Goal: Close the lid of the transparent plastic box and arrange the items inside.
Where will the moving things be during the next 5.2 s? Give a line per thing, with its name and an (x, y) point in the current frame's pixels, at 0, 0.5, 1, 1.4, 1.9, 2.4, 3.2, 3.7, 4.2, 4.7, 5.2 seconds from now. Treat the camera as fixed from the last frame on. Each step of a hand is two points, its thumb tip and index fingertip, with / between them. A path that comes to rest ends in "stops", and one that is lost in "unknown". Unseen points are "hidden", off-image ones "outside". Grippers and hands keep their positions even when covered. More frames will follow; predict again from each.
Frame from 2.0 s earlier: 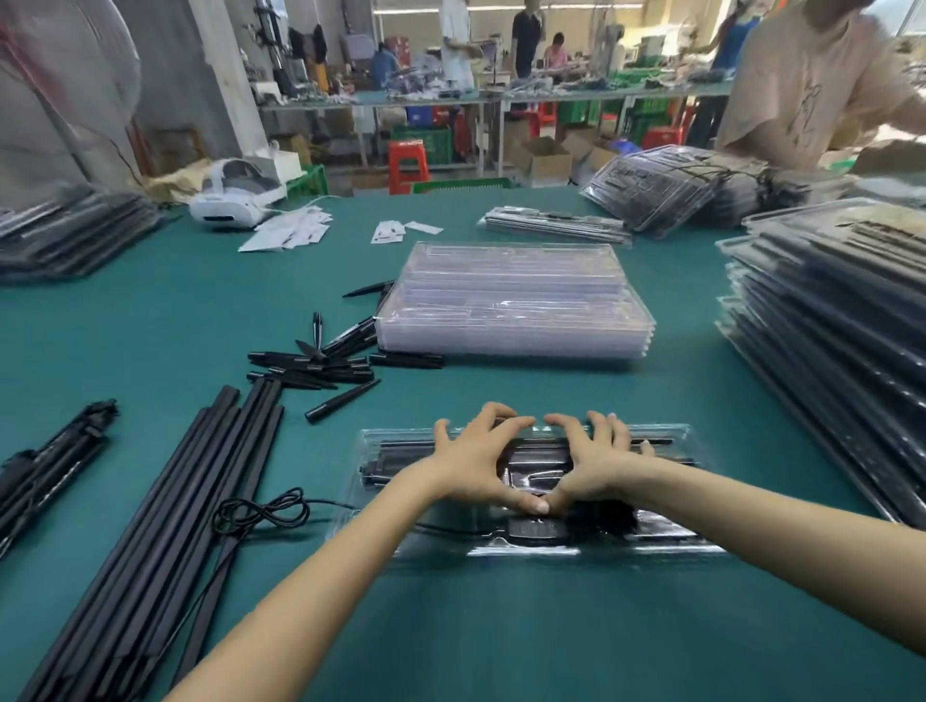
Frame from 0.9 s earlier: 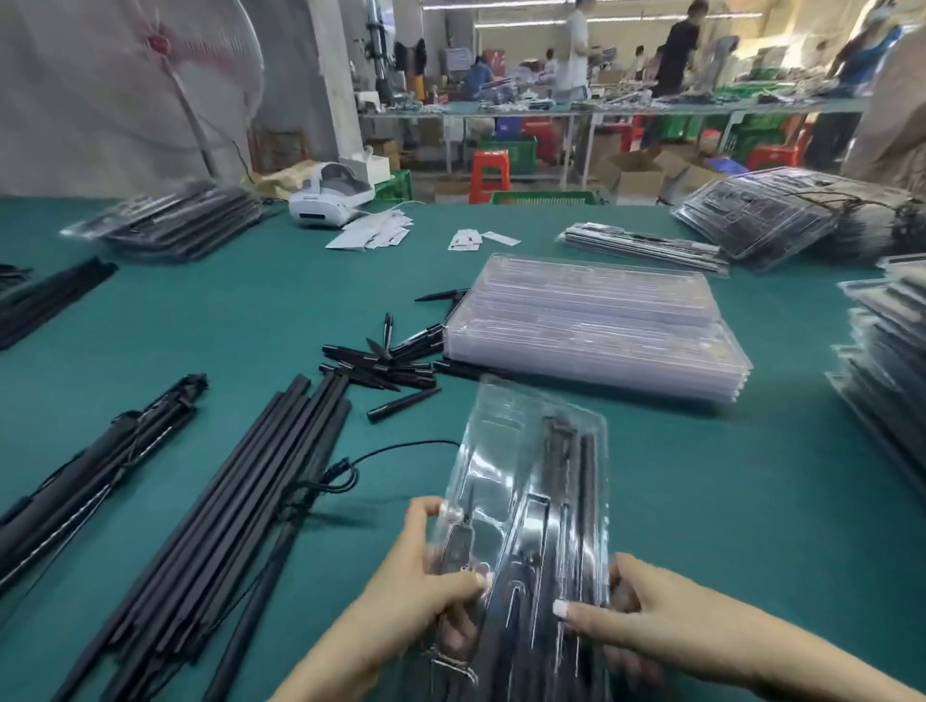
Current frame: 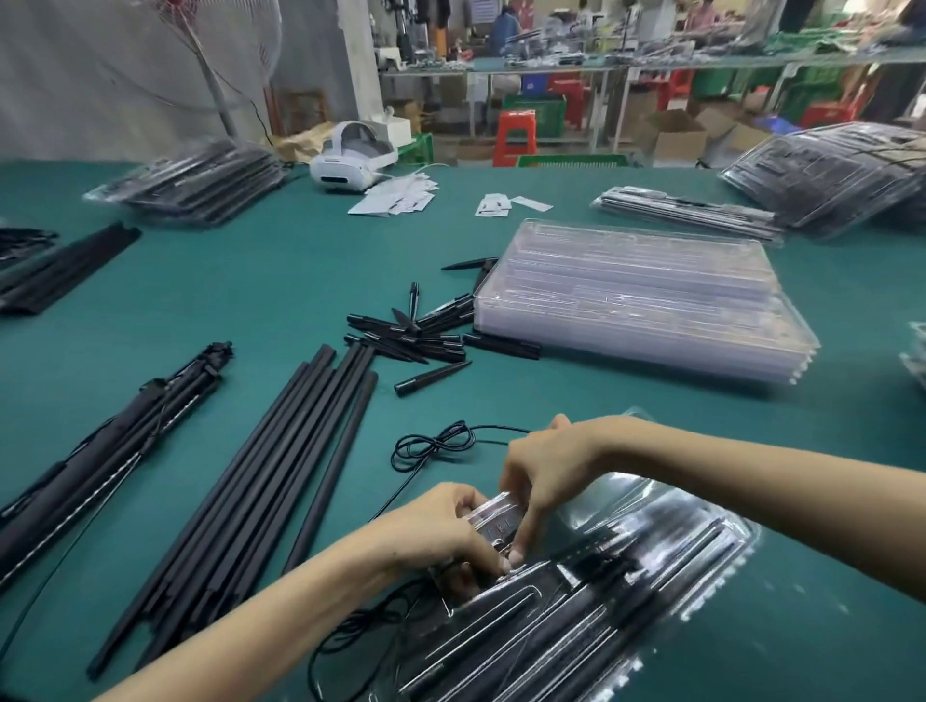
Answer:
clear plastic box packed with black parts: (557, 601) (558, 595) (568, 585) (565, 583) (556, 585) (552, 591) (543, 585) (552, 558) (546, 534) stops
black USB cable with controller: (437, 446) (437, 446) (437, 446) (437, 446) (437, 446) (437, 446) (437, 446) (437, 446) (500, 384) (626, 400) (615, 375)
left hand: (504, 572)/(496, 532) (509, 577)/(478, 494) (517, 575)/(504, 565) (511, 580)/(495, 574) (503, 568)/(492, 568) (497, 572)/(498, 551) (516, 577)/(503, 567) (505, 568)/(498, 535) (547, 441)/(576, 423) (563, 416)/(565, 417) (580, 411)/(565, 412)

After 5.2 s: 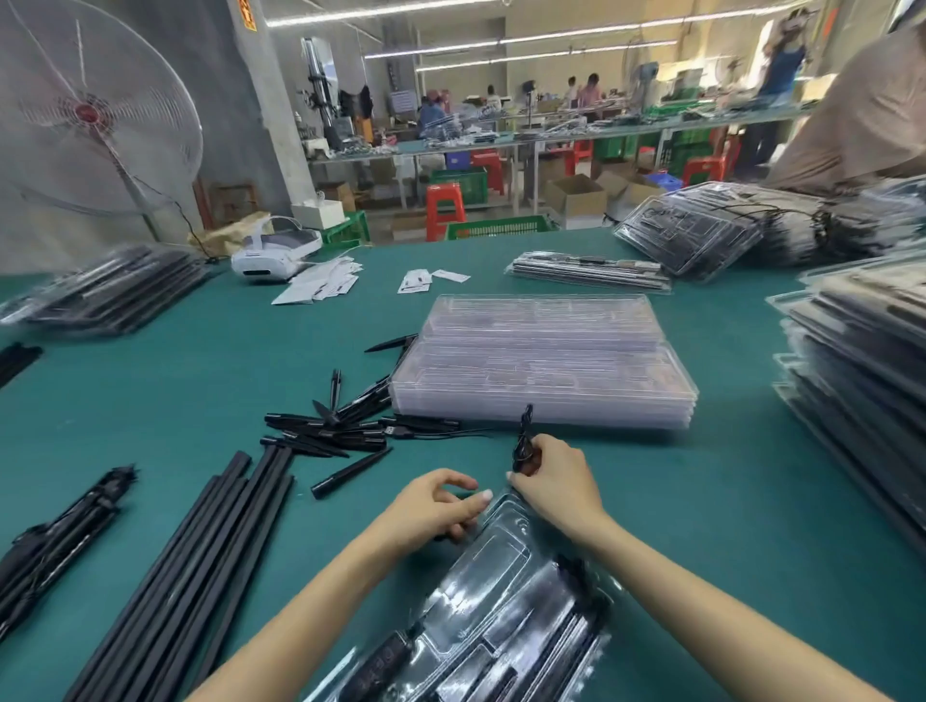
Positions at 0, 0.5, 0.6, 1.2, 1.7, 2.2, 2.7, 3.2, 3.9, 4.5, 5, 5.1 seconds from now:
black USB cable with controller: (524, 446) (562, 465) (564, 464) (579, 474) (598, 488) (572, 510) (562, 515) (561, 526) (568, 531) (570, 535) (576, 524) (578, 531)
left hand: (492, 490)/(482, 491) (509, 532)/(495, 521) (514, 529)/(503, 522) (498, 507)/(486, 524) (493, 504)/(483, 511) (517, 508)/(503, 520) (519, 519)/(521, 507) (514, 523)/(511, 511) (515, 524)/(514, 509) (518, 528)/(519, 506) (508, 523)/(522, 512) (493, 515)/(500, 502)
right hand: (512, 475)/(520, 469) (554, 493)/(556, 496) (561, 488)/(557, 495) (575, 501)/(573, 503) (587, 514)/(631, 524) (514, 502)/(526, 505) (527, 513)/(536, 509) (527, 526)/(541, 519) (531, 528)/(530, 527) (532, 524)/(535, 528) (531, 534)/(538, 533) (528, 532)/(537, 532)

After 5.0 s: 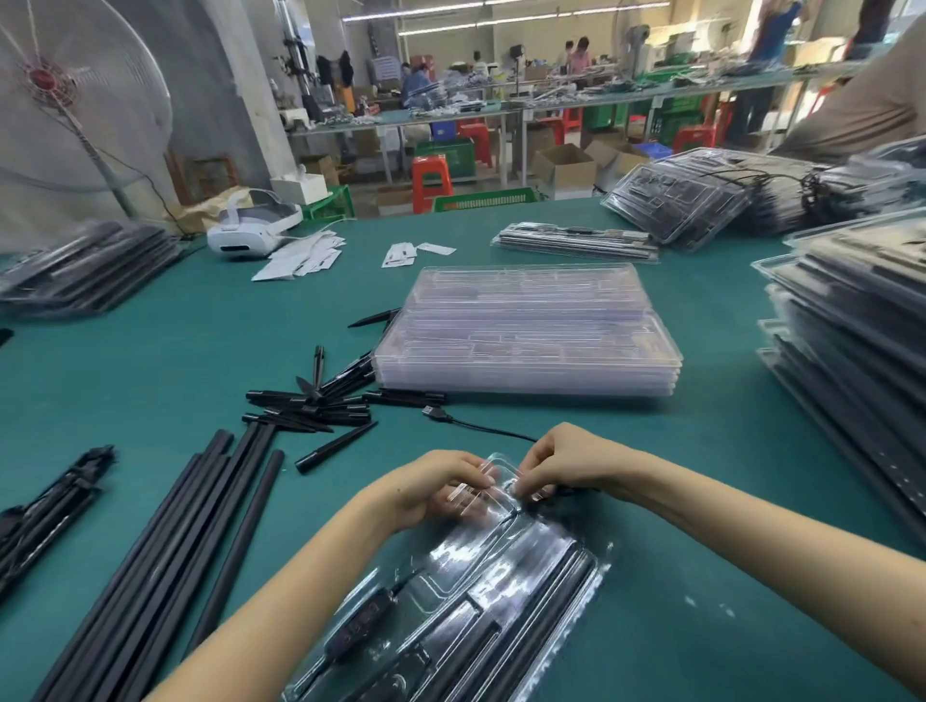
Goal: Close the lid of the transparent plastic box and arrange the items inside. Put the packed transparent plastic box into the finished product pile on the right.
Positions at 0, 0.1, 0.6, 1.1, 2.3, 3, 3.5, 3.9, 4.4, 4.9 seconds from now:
clear plastic box packed with black parts: (441, 601) (444, 611) (384, 688) (385, 673) (444, 582) (691, 598) outside outside outside (866, 230)
black USB cable with controller: (557, 489) (559, 497) (576, 462) (576, 462) (549, 367) outside hidden hidden hidden hidden
left hand: (491, 491)/(505, 481) (476, 484)/(483, 471) (373, 641)/(353, 613) (388, 630)/(370, 621) (398, 539)/(400, 570) (575, 201)/(534, 151) (744, 436)/(777, 452) (869, 423)/(844, 381) outside outside
right hand: (514, 501)/(520, 500) (511, 499)/(520, 500) (412, 552)/(393, 494) (381, 615)/(406, 574) (581, 550)/(621, 486) (804, 375)/(753, 424) outside outside outside (660, 250)/(695, 257)

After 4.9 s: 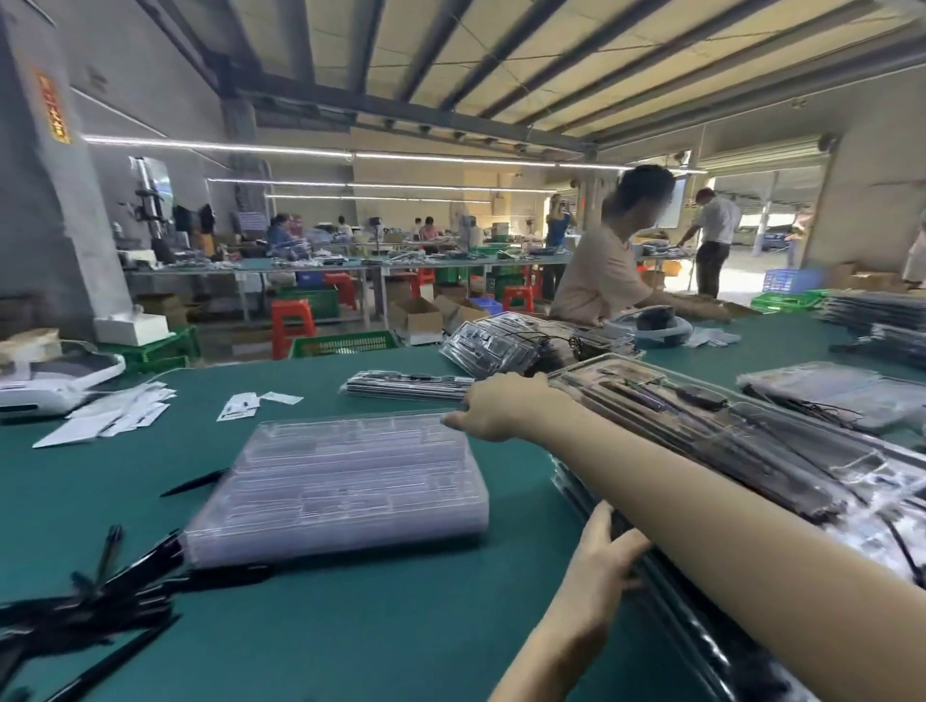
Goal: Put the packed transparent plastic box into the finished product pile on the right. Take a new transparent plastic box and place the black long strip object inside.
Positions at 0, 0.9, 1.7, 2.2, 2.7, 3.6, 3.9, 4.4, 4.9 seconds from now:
clear plastic clamshell box: (347, 470) (346, 468) (351, 601) outside stops
short black pointed stake: (101, 669) (101, 669) (101, 669) (101, 669) (101, 669) (101, 669) (124, 649) (317, 684) hidden
left hand: (673, 521)/(655, 487) (326, 577)/(306, 512) unknown
right hand: (439, 415)/(472, 415) (356, 467)/(361, 478) unknown

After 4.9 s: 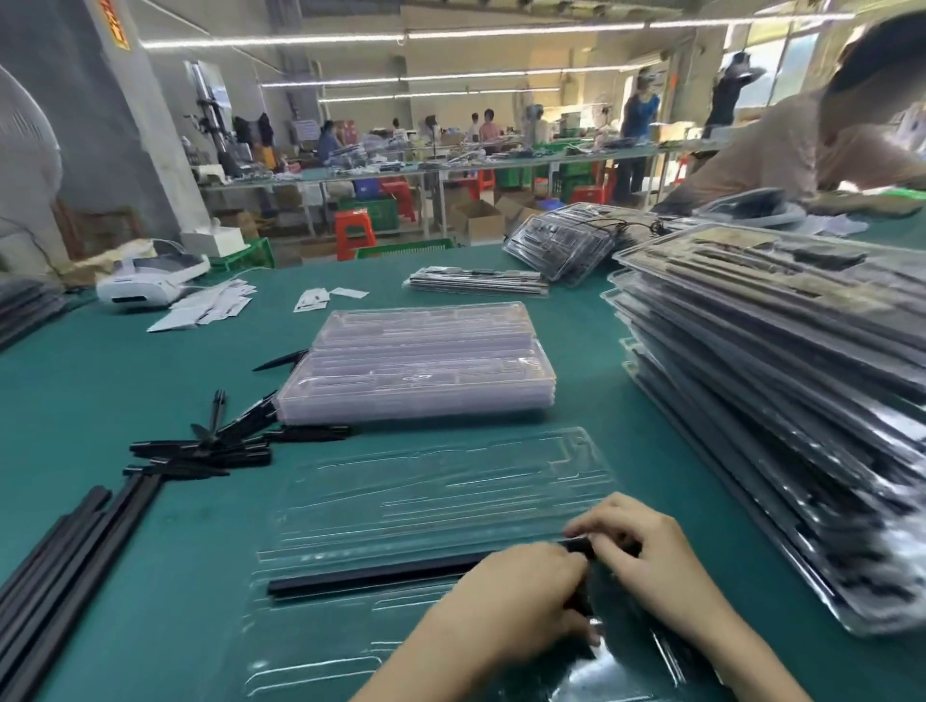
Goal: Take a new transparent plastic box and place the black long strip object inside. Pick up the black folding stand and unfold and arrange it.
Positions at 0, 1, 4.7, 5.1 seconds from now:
long black strip: (427, 570) (395, 591) stops
left hand: (599, 612)/(583, 568) outside unknown
right hand: (592, 541)/(564, 544) (255, 560)/(222, 589) unknown

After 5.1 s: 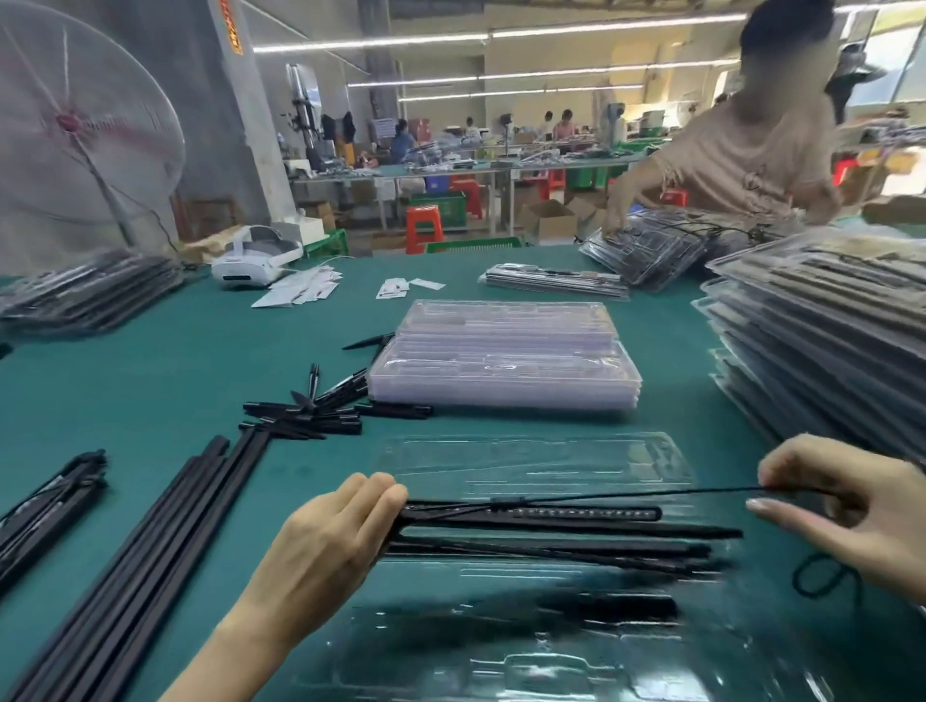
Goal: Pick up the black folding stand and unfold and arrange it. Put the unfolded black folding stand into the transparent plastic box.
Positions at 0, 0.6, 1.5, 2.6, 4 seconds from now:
black folding stand with cord: hidden (557, 565) (553, 583) (537, 597) (529, 596)

